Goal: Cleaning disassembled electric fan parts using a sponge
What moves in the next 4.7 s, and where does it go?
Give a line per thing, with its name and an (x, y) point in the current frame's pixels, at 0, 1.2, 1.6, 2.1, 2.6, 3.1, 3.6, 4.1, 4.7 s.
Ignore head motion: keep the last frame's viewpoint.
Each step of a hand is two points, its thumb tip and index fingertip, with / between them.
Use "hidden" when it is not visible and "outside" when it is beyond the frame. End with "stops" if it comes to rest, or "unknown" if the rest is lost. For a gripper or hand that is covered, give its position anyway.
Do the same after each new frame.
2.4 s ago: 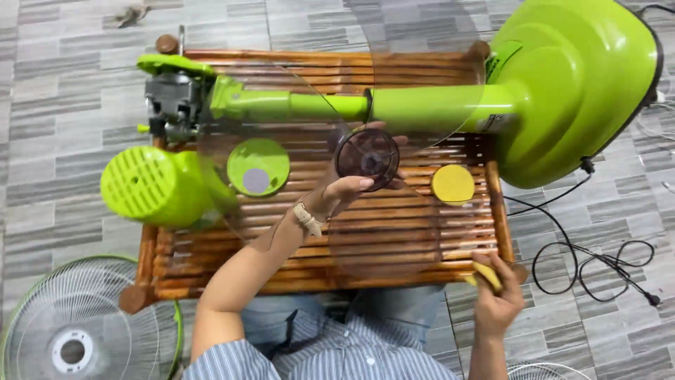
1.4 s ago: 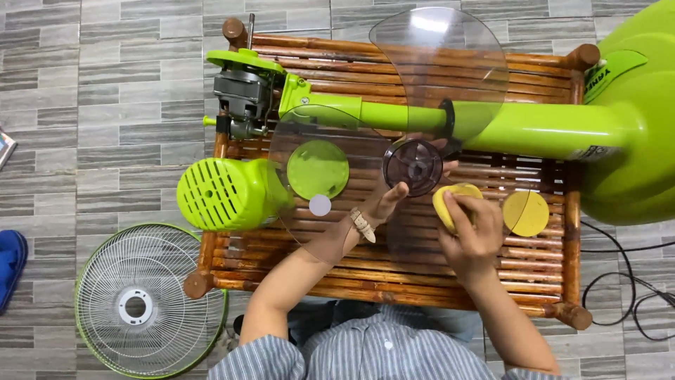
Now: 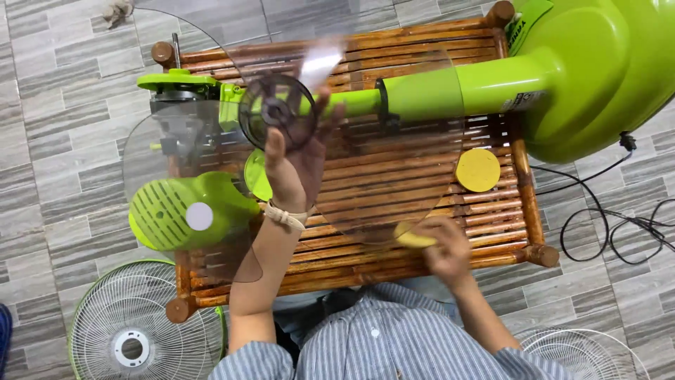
translucent three-blade fan propeller: (277, 112) (292, 107) (327, 112) (289, 90) (320, 99) (305, 92) (316, 88) (379, 134) (326, 94)
round yellow sponge: (416, 235) (575, 108) (464, 78) (386, 224) (577, 140) (446, 218) (402, 347) (494, 168) (529, 226)
left hand: (276, 133)/(284, 91) (331, 143)/(283, 64) (361, 162)/(311, 69) (334, 135)/(247, 45) (351, 155)/(301, 40) (315, 149)/(315, 58) (340, 145)/(305, 43) (400, 188)/(370, 70) (338, 137)/(302, 36)
right hand: (424, 237)/(416, 233) (583, 123)/(595, 99) (477, 113)/(476, 65) (381, 245)/(382, 223) (571, 150)/(577, 126) (436, 245)/(438, 219) (424, 363)/(397, 335) (477, 194)/(491, 166) (528, 253)/(544, 214)

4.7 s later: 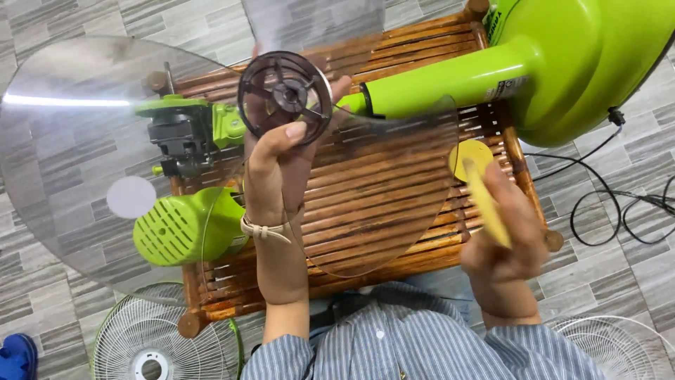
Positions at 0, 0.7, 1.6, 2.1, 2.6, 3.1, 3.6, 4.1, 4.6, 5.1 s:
translucent three-blade fan propeller: (286, 97) (278, 64) (263, 63) (195, 104) (247, 135) (192, 139) (300, 119) (200, 145) (279, 301) (151, 365)
round yellow sponge: (487, 203) (453, 183) (435, 88) (431, 78) (428, 58) (329, 260) (378, 123) (515, 225) (575, 269) (548, 271)
left hand: (299, 135)/(260, 47) (266, 145)/(236, 39) (264, 80)/(288, 38) (225, 112)/(206, 62) (306, 158)/(269, 78) (244, 157)/(167, 89) (345, 148)/(321, 99) (246, 154)/(235, 105) (288, 319)/(276, 267) outside/(145, 340)
right hand: (488, 228)/(501, 190) (441, 202)/(462, 191) (462, 71)/(442, 67) (475, 62)/(451, 51) (446, 106)/(449, 68) (358, 281)/(323, 258) (381, 149)/(374, 111) (454, 243)/(450, 251) (554, 260)/(551, 259) (546, 239)/(558, 216)

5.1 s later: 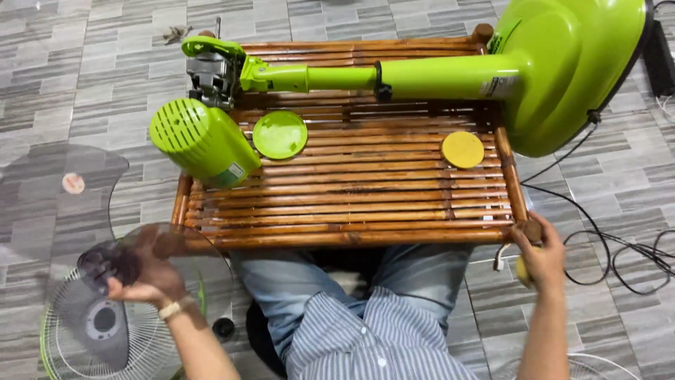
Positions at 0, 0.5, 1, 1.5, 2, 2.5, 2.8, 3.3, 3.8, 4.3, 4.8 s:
translucent three-blade fan propeller: (109, 265) (124, 258) (124, 261) (120, 260) (123, 262) (121, 269) (124, 265) (127, 257) (124, 256) (121, 266) (117, 271)
round yellow sponge: (524, 270) (501, 263) (508, 269) (506, 269) (507, 269) (505, 273) (503, 272) (503, 267) (506, 270) (513, 277) (530, 282)
left hand: (108, 283)/(112, 243) (121, 271)/(139, 240) (121, 274)/(136, 247) (113, 275)/(135, 249) (116, 278)/(144, 247) (116, 283)/(138, 249) (122, 278)/(133, 248) (119, 268)/(135, 241) (118, 266)/(132, 238) (116, 277)/(124, 249) (113, 280)/(142, 257)
right hand: (522, 236)/(534, 216) (510, 224)/(525, 218) (512, 228)/(530, 219) (511, 229)/(527, 221) (514, 231)/(530, 223) (519, 234)/(535, 233) (519, 232)/(535, 232) (517, 229)/(535, 231) (522, 230)/(539, 232) (520, 234)/(537, 233) (526, 234)/(546, 230)

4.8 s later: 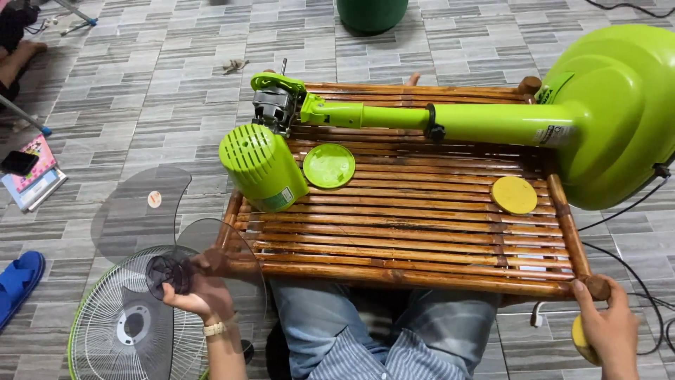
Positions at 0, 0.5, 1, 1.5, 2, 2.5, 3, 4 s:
translucent three-blade fan propeller: (170, 275) (157, 316) (397, 183) (412, 199) (406, 194) (410, 190) (407, 189) (404, 192)
round yellow sponge: (583, 339) (617, 321) (565, 174) (523, 139) (521, 183) (483, 192) (457, 180) (451, 177)
left hand: (165, 285)/(193, 265) (177, 319)/(157, 305) (400, 204)/(408, 183) (405, 204)/(421, 193) (401, 200)/(420, 199) (403, 189)/(422, 197) (401, 188)/(422, 197) (397, 191)/(417, 196)
right hand: (579, 286)/(601, 283) (603, 276)/(609, 277) (590, 112)/(543, 132) (526, 144)/(537, 94) (520, 195)/(519, 163) (487, 179)/(486, 167) (461, 180)/(449, 148) (472, 183)/(458, 161)

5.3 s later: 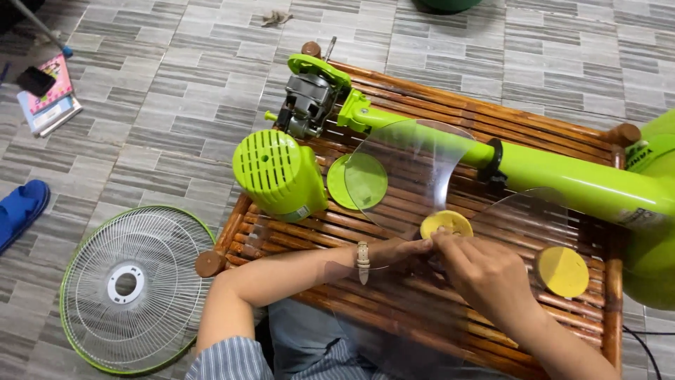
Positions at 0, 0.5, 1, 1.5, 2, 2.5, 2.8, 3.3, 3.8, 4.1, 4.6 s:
translucent three-blade fan propeller: (441, 241) (436, 245) (438, 244) (439, 248) (428, 250) (438, 247) (435, 253) (437, 243) (427, 247) (426, 238) (429, 236)
round yellow sponge: (446, 226) (447, 236) (441, 238) (446, 225) (436, 243) (444, 259) (449, 227) (470, 231) (432, 258) (434, 233) (461, 234)
left hand: (429, 245)/(449, 244) (434, 242)/(449, 246) (432, 238)/(446, 244) (432, 248)/(454, 253) (411, 254)/(437, 251) (436, 256)/(447, 237) (422, 242)/(448, 249) (424, 251)/(450, 235) (418, 257)/(428, 250) (430, 237)/(434, 241) (428, 249)/(443, 245)
right hand: (446, 244)/(442, 229) (444, 269)/(439, 248) (445, 259)/(438, 242) (456, 245)/(460, 240) (440, 262)/(441, 259) (452, 276)/(447, 264) (457, 256)/(462, 237) (464, 250)/(467, 246) (442, 271)/(437, 273) (428, 253)/(421, 243) (475, 239)/(469, 226)

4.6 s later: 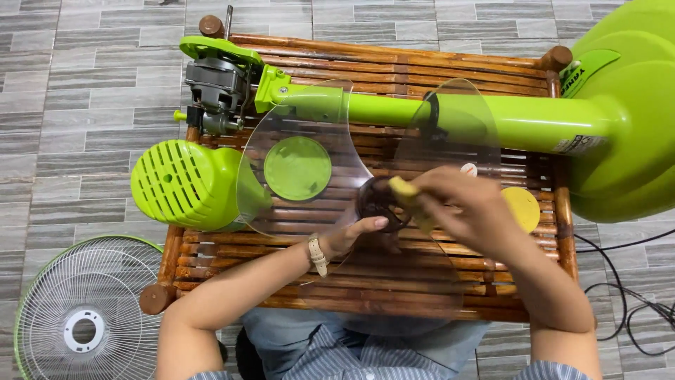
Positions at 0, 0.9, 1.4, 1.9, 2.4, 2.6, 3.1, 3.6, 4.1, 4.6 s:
translucent three-blade fan propeller: (384, 205) (388, 222) (390, 223) (393, 229) (398, 240) (399, 240) (399, 241) (389, 262) (324, 273) (335, 301)
round yellow sponge: (409, 199) (390, 248) (451, 146) (409, 205) (422, 214) (430, 210) (507, 174) (583, 161) (483, 152) (414, 218)
left hand: (385, 219)/(401, 210) (388, 260)/(401, 207) (381, 247)/(401, 235) (389, 251)/(402, 229) (392, 260)/(412, 221) (391, 260)/(414, 226) (385, 266)/(410, 224) (377, 297)/(404, 238) (356, 297)/(342, 221) (353, 326)/(353, 266)
right hand: (424, 202)/(415, 190) (419, 257)/(405, 243) (469, 176)/(469, 159) (423, 220)/(418, 208) (434, 214)/(433, 209) (441, 207)/(440, 202) (509, 183)/(505, 168) (607, 166)/(620, 145) (510, 144)/(484, 139) (440, 223)/(421, 186)

